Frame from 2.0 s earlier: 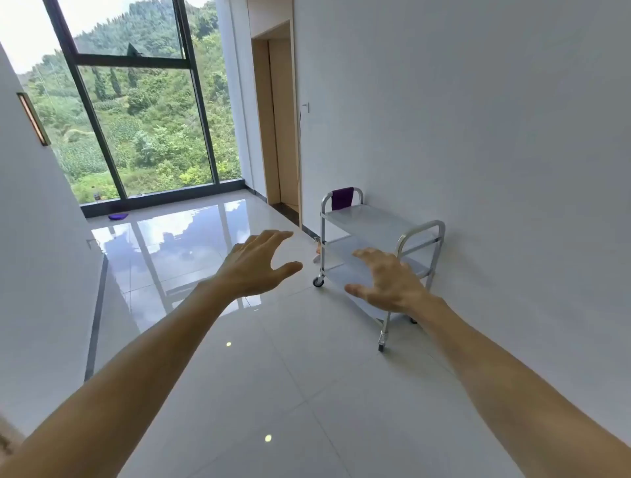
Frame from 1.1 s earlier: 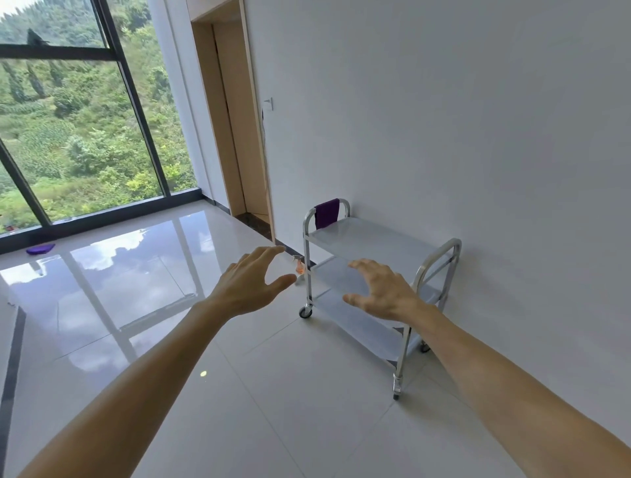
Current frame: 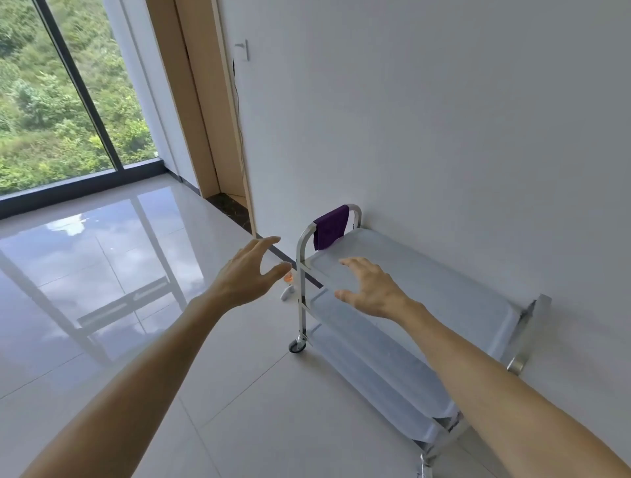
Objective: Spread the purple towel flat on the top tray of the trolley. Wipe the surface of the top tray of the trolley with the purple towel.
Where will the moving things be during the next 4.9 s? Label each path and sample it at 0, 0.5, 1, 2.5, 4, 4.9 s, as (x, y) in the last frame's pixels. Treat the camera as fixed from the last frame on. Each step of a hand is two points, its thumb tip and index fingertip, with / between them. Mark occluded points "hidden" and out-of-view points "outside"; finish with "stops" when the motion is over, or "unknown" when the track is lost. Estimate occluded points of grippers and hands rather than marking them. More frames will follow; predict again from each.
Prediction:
purple towel: (330, 227) (330, 227) (330, 227) (330, 220) (346, 269) (345, 281)
left hand: (290, 264)/(279, 237) (300, 217)/(296, 201) (310, 208)/(308, 203) (313, 210)/(316, 211) (342, 254)/(345, 257) (359, 277)/(366, 271)
right hand: (337, 290)/(342, 259) (332, 238)/(337, 219) (338, 209)/(341, 203) (349, 201)/(347, 202) (377, 279)/(383, 278) (368, 287)/(384, 285)

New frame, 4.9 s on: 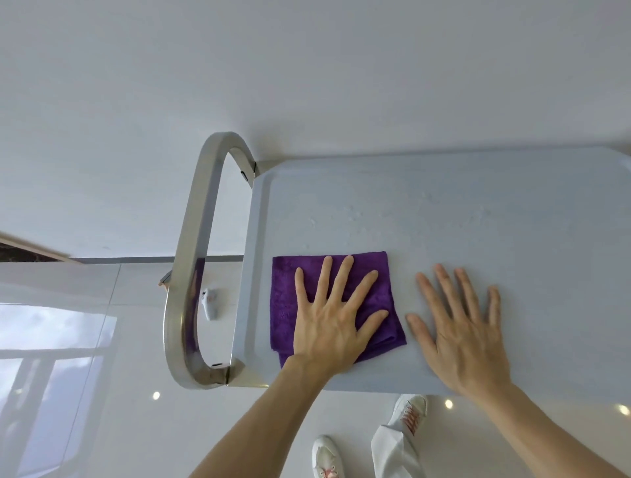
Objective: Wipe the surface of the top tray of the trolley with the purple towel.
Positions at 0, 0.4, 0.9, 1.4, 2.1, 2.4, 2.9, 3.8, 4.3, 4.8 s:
purple towel: (333, 307) (321, 255) (302, 329) (307, 225) (315, 214) (326, 197) (342, 269) (403, 362) (392, 261) (389, 324)
left hand: (381, 310)/(370, 275) (358, 245)/(351, 230) (341, 328)/(338, 294) (345, 222)/(338, 195) (353, 210)/(341, 184) (368, 193)/(355, 166) (385, 266)/(373, 232) (462, 399)/(449, 350) (436, 248)/(423, 215) (430, 314)/(418, 275)
right hand: (414, 318)/(427, 280) (416, 315)/(428, 278) (415, 316)/(428, 277) (417, 316)/(428, 276) (417, 315)/(428, 275) (416, 314)/(428, 275) (425, 316)/(427, 278) (475, 290)/(472, 255) stops

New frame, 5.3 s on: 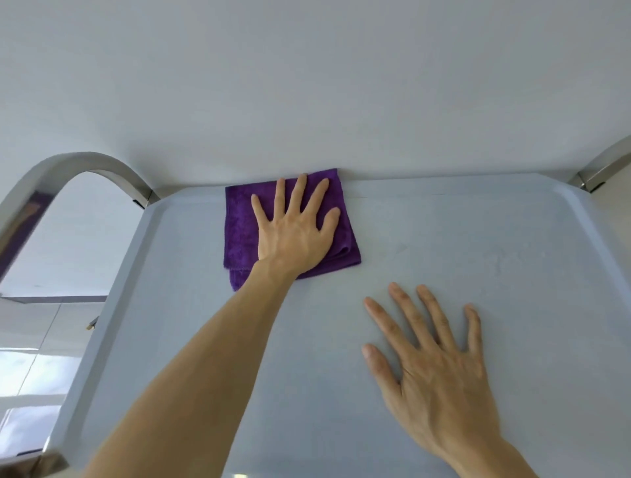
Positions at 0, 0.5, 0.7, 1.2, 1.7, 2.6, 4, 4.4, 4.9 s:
purple towel: (290, 228) (277, 374) (316, 391) (385, 397) (390, 397) (471, 435) (382, 233) (544, 217) (551, 220)
left hand: (334, 209)/(322, 180) (336, 364)/(331, 312) (378, 385)/(366, 328) (435, 375)/(415, 313) (300, 317)/(294, 279) (319, 320)/(309, 272) (320, 320)/(311, 277) (323, 320)/(314, 277) (456, 280)/(441, 233)
right hand: (374, 350)/(376, 302) (392, 335)/(392, 293) (448, 320)/(438, 283) (505, 308)/(498, 280) (314, 388)/(321, 331) (398, 449)/(389, 375) (329, 230)/(336, 193) (491, 201)/(496, 169) (499, 198)/(508, 168)

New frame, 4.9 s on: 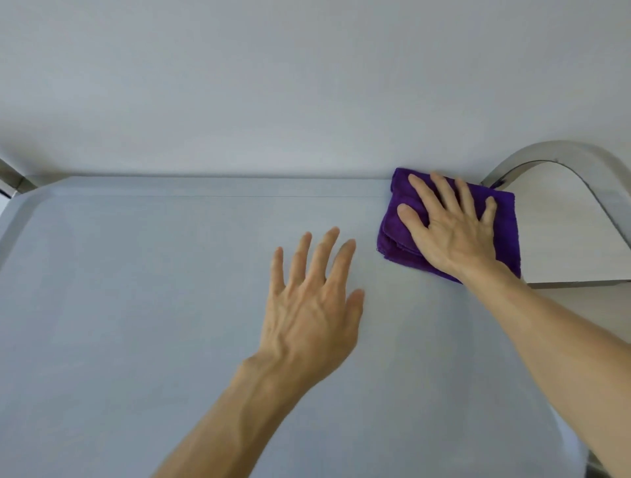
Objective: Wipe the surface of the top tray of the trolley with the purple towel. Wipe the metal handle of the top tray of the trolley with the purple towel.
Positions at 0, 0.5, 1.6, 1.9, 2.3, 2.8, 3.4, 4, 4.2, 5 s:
purple towel: (450, 227) (494, 344) (492, 451) (546, 452) (556, 461) hidden outside outside outside outside
left hand: (356, 286)/(345, 238) (380, 291)/(364, 250) (384, 293)/(367, 251) (386, 295)/(370, 254) (460, 346)/(464, 302) (472, 362)/(452, 314) (473, 358)/(455, 310) stops
right hand: (405, 204)/(417, 175) (433, 327)/(441, 279) (411, 437)/(427, 368) (483, 422)/(499, 367) (537, 418)/(526, 406) unknown

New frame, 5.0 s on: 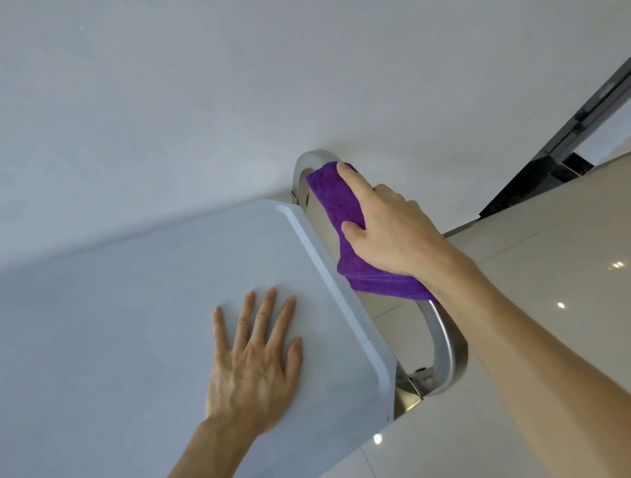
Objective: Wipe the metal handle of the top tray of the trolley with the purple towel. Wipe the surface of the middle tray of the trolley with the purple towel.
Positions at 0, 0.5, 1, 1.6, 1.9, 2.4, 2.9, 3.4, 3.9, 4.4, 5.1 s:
purple towel: (361, 235) (417, 338) (417, 367) (411, 405) (392, 411) (377, 397) (359, 405) (367, 453) (288, 466) (322, 448) (280, 463)
left hand: (293, 343)/(284, 309) (294, 339)/(287, 295) (296, 346)/(282, 330) outside/(320, 424) outside/(322, 416) outside/(318, 418) (338, 464)/(303, 414) outside/(254, 469) outside/(225, 473) outside/(217, 467) outside/(240, 476)
right hand: (347, 217)/(342, 158) (417, 319)/(440, 276) (427, 367)/(465, 338) (427, 422)/(463, 385) (392, 421)/(420, 382) (376, 393)/(400, 369) (352, 403)/(380, 373) (358, 458)/(366, 448) outside/(257, 457) (292, 473)/(294, 432) (279, 441)/(293, 423)

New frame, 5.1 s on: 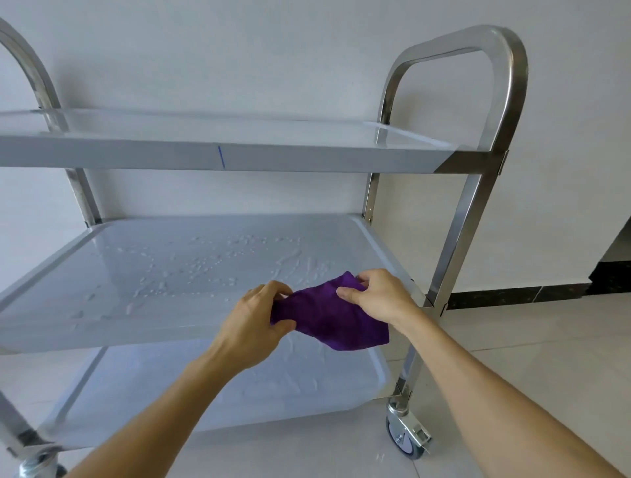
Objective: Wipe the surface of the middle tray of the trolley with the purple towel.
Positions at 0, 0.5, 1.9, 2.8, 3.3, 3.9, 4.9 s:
purple towel: (332, 313) (339, 310) (235, 324) (293, 370) (154, 378) (190, 371) (161, 396)
left hand: (293, 319)/(291, 294) (292, 323)/(293, 311) (245, 353)/(277, 299) (342, 395)/(340, 330) (190, 414)/(215, 335) (205, 399)/(243, 328) (219, 388)/(220, 326)
right hand: (336, 288)/(352, 293) (373, 275)/(372, 269) (426, 298)/(408, 289) (378, 310)/(372, 294) (377, 313)/(369, 294) (372, 315)/(363, 296) (289, 331)/(285, 306)

